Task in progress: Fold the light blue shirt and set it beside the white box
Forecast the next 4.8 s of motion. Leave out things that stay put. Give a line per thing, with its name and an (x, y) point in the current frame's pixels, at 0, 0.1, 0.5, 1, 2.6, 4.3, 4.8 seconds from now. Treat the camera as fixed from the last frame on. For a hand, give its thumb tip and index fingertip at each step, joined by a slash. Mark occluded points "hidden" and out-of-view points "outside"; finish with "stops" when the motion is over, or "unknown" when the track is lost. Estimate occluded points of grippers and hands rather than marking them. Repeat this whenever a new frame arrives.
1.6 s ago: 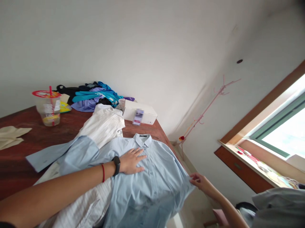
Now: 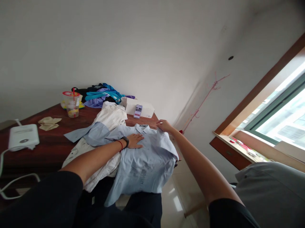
light blue button-up shirt: hidden (144, 159) (143, 159) (140, 158) (141, 144) (148, 152) (147, 150)
left hand: (143, 147)/(144, 138) (143, 147)/(145, 138) (143, 145)/(143, 137) (142, 143)/(144, 133) (141, 107)/(151, 107) (156, 128)/(156, 125) (160, 128)/(155, 129)

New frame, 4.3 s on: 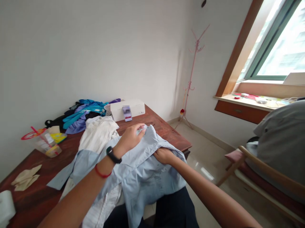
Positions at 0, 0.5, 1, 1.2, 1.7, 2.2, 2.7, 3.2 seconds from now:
light blue button-up shirt: (145, 168) (146, 161) (144, 164) (143, 163) (143, 163) (146, 163) (147, 166) (148, 169)
left hand: (145, 130)/(146, 126) (154, 124)/(150, 126) (144, 137)/(141, 136) (146, 131)/(141, 132) (145, 130)/(144, 126) (157, 135)/(155, 129) (157, 137)/(153, 130) (158, 138)/(159, 132)
right hand: (152, 153)/(149, 151) (152, 151)/(151, 151) (152, 149)/(154, 152) (152, 150)/(154, 153) (152, 150)/(154, 153) (153, 151)/(154, 152) (183, 165)/(183, 160) (180, 183)/(180, 182)

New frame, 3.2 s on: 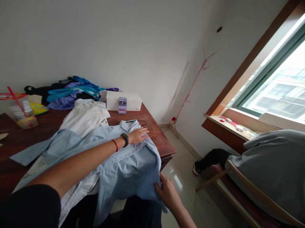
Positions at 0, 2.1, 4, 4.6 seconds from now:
light blue button-up shirt: (130, 165) (124, 159) (138, 148) (139, 147)
right hand: (157, 184)/(157, 183) (150, 155)/(154, 160) (182, 143)/(177, 140) (186, 145)/(184, 144)

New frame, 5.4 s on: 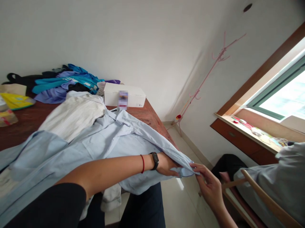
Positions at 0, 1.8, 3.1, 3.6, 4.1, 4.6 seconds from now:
light blue button-up shirt: (131, 146) (130, 155) (131, 154) (127, 156) stops
left hand: (180, 177)/(186, 166) (130, 134)/(125, 139) (121, 135)/(123, 128) stops
right hand: (195, 173)/(193, 173) (156, 154)/(153, 144) (123, 130)/(125, 123) (126, 127)/(126, 122) (134, 120)/(131, 122) (133, 123)/(132, 127)

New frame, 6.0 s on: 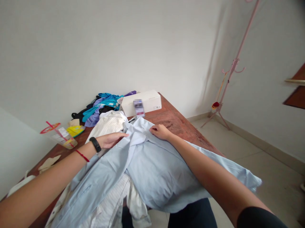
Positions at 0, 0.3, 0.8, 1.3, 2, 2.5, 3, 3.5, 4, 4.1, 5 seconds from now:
light blue button-up shirt: (153, 165) (153, 165) (153, 165) (161, 166) (157, 161) (155, 168) (160, 165) (160, 166) (158, 166) (157, 168) (162, 163)
left hand: (130, 137)/(130, 142) (122, 153)/(121, 154) unknown
right hand: (151, 130)/(151, 134) (151, 131)/(151, 134) (150, 131)/(149, 134) (150, 131)/(150, 131) (143, 123)/(145, 121) (131, 165)/(131, 149) (171, 121)/(180, 136) (180, 152)/(184, 148) (176, 139)/(180, 140) (183, 130)/(185, 129) (204, 164)/(209, 167)

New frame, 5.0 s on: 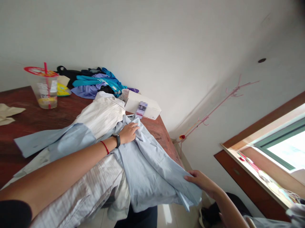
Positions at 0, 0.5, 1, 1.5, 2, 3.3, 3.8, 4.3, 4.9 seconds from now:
left hand: (134, 133)/(140, 130) (135, 123)/(134, 126) (140, 131)/(146, 131) (147, 156)/(152, 144) (146, 156)/(145, 143) (148, 152)/(140, 153) (144, 132)/(144, 128) (146, 125)/(140, 128) (140, 127)/(137, 127)
right hand: (184, 176)/(183, 180) (203, 153)/(202, 156) (206, 120)/(201, 122) unknown

